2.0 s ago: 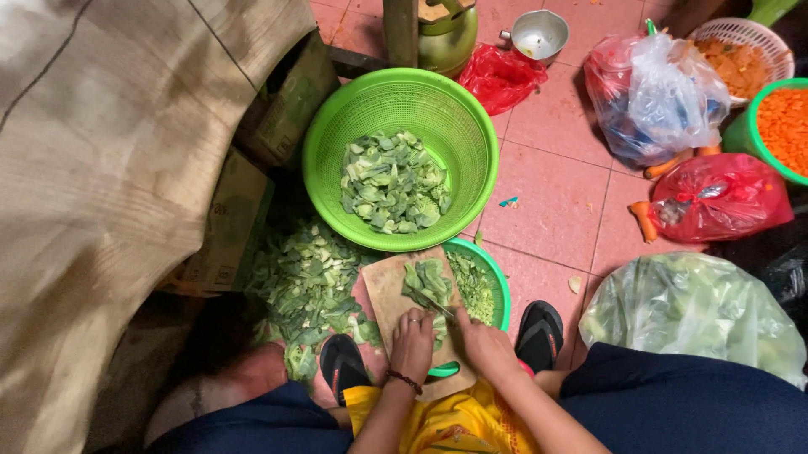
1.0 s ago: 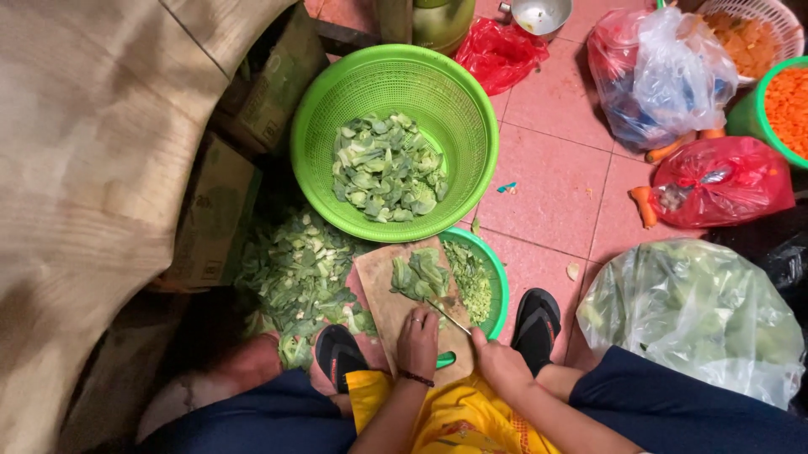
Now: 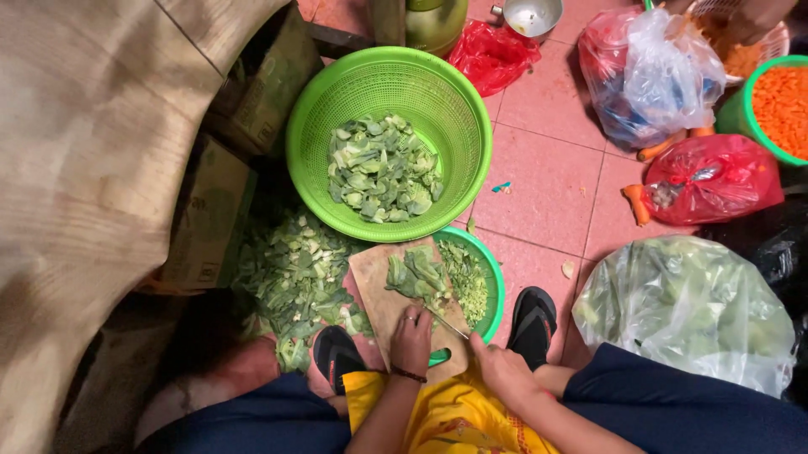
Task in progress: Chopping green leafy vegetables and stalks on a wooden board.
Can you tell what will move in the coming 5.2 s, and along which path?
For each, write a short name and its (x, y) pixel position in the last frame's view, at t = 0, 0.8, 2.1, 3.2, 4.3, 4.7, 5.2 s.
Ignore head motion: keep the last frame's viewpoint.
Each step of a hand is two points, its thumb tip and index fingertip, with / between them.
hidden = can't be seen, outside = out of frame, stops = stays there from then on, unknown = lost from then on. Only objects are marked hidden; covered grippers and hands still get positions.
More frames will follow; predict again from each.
right hand: (482, 357)/(477, 342) (475, 362)/(472, 341) (474, 359)/(472, 346) (472, 350)/(469, 338) (465, 362)/(465, 345) (482, 357)/(477, 341) (475, 356)/(470, 342)

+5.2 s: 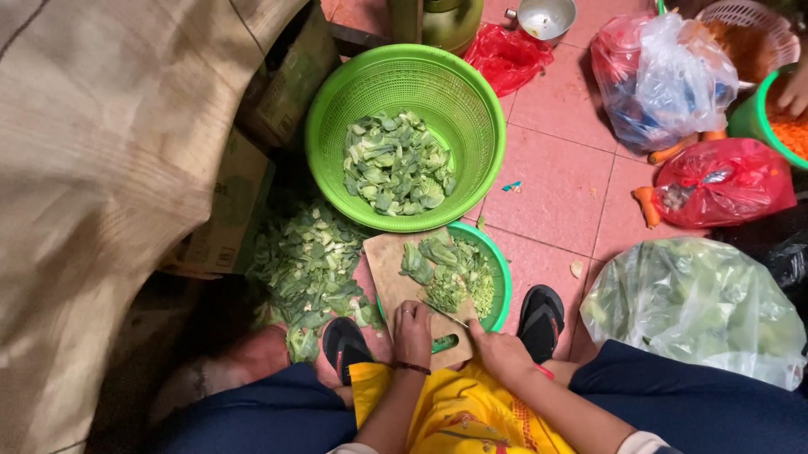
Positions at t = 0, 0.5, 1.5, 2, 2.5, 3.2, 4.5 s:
kitchen knife: (453, 319) (444, 312) (446, 323) (442, 321) (438, 321) (439, 333) (436, 333)
left hand: (429, 316)/(426, 309) (437, 311)/(431, 307) (423, 313)/(423, 310) (422, 312)/(422, 310) (417, 310)/(417, 312) (416, 253)/(396, 245) (412, 256)/(398, 248)
right hand: (483, 344)/(478, 330) (467, 341)/(469, 328) (474, 347)/(467, 330) (472, 346)/(467, 333) (470, 347)/(463, 333) (480, 362)/(472, 346) (464, 355)/(464, 347)

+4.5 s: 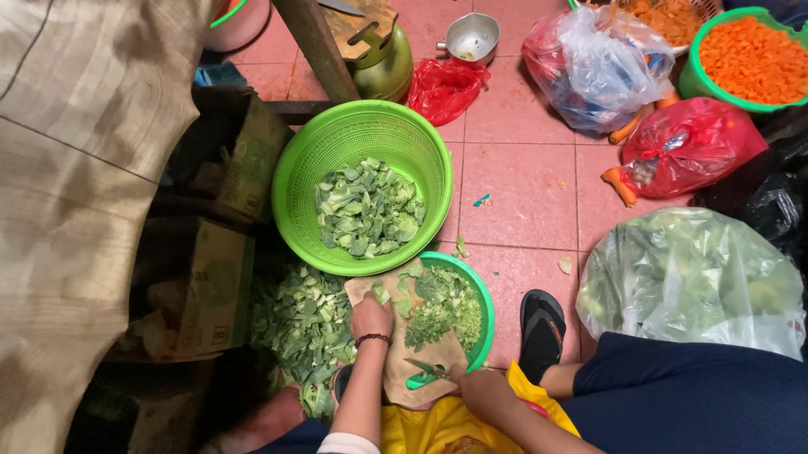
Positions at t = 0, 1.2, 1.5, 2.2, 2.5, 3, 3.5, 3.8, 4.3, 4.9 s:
kitchen knife: (431, 370) (427, 372) (427, 372) (428, 372) (427, 371) (431, 351) (445, 321) (453, 323) (457, 325) (427, 322)
wooden cutting board: (405, 333) (405, 333) (405, 333) (405, 333) (405, 333) (405, 333) (405, 333) (405, 333) (395, 343) (367, 351)
handful of broad green leaves: (388, 296) (378, 310) (384, 303) (384, 306) (412, 289) (416, 296) (404, 324) (406, 322) (365, 332) (334, 345)
left hand: (388, 300)/(375, 294) (365, 307)/(373, 287) (381, 302)/(384, 289) (385, 300)/(374, 295) (399, 283)/(404, 273) (407, 290)/(411, 281) (395, 322)/(393, 314) (415, 326)/(395, 319) (372, 337)/(341, 336) (342, 353)/(317, 348)
right hand: (463, 385)/(461, 377) (453, 395)/(460, 381) (452, 392)/(459, 379) (456, 387)/(458, 377) (451, 392)/(455, 377) (452, 377)/(451, 365) (454, 394)/(465, 335) (463, 367)/(470, 329) (477, 346)/(475, 338) (449, 339)/(447, 334)

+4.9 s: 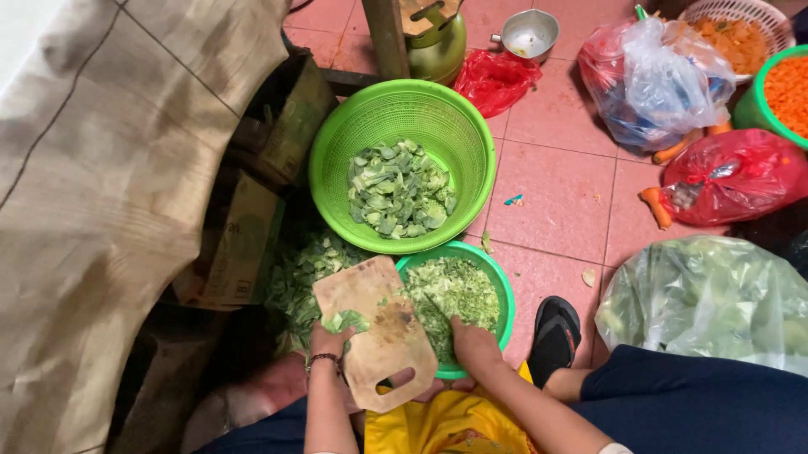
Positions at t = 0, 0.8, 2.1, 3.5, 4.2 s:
kitchen knife: (442, 311) (459, 312) (459, 310) (453, 324) (444, 313)
wooden cutting board: (376, 332) (403, 329) stops
handful of broad green leaves: (345, 322) (402, 316) (422, 306) (429, 310) (429, 307)
left hand: (353, 330)/(328, 321) (411, 321)/(401, 292) (420, 311)/(422, 297) (431, 315)/(430, 305) (430, 314)/(430, 308)
right hand: (461, 331)/(460, 326) (484, 345)/(483, 337) (481, 340)/(480, 332) (479, 356)/(478, 352) (470, 348)/(470, 342)

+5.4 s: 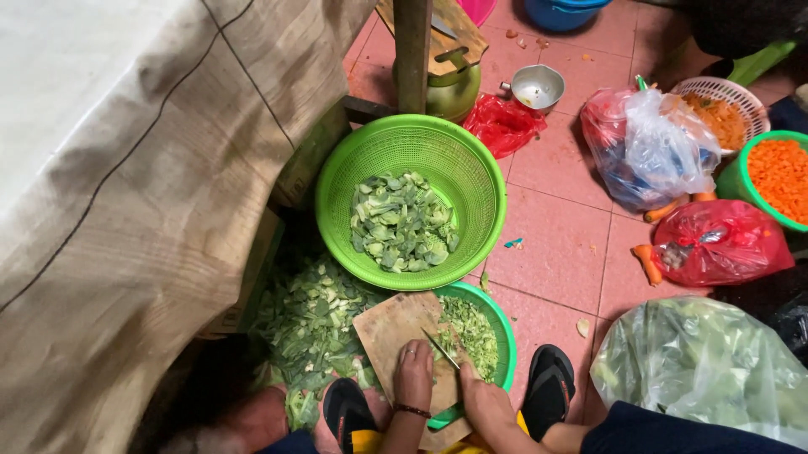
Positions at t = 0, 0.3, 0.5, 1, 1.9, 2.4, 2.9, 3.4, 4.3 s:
handful of broad green leaves: (432, 346) (432, 342) (428, 350) (432, 349) (442, 334) (445, 332) (446, 330) (445, 333) (445, 336)
right hand: (472, 386)/(471, 378) (477, 393)/(473, 383) (463, 373)/(459, 365) (467, 379)/(464, 369) (485, 390)/(481, 381) (484, 379)/(480, 369) (482, 377)/(477, 365) (482, 381)/(478, 372) (473, 377)/(469, 365)

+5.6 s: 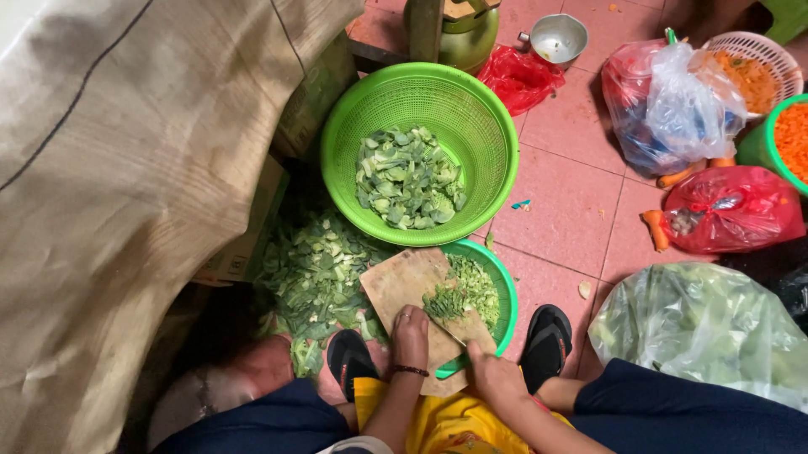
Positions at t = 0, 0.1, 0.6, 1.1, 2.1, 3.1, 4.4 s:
kitchen knife: (449, 334) (445, 329) (444, 328) (438, 326) (433, 327) (484, 308) (458, 334)
wooden cutting board: (424, 319) (424, 319) (424, 319) (424, 319) (424, 319) (409, 330) (426, 322)
left hand: (424, 320)/(424, 316) (425, 320)/(425, 315) (424, 317)/(424, 314) (423, 315)/(421, 314) (403, 314)/(406, 310) (363, 309)/(354, 304) (412, 202)/(420, 189)
right hand: (480, 363)/(474, 347) (473, 360)/(468, 346) (474, 360)/(469, 345) (467, 359)/(464, 351) (464, 358)/(459, 342) (500, 341)/(501, 328) (474, 361)/(475, 356)

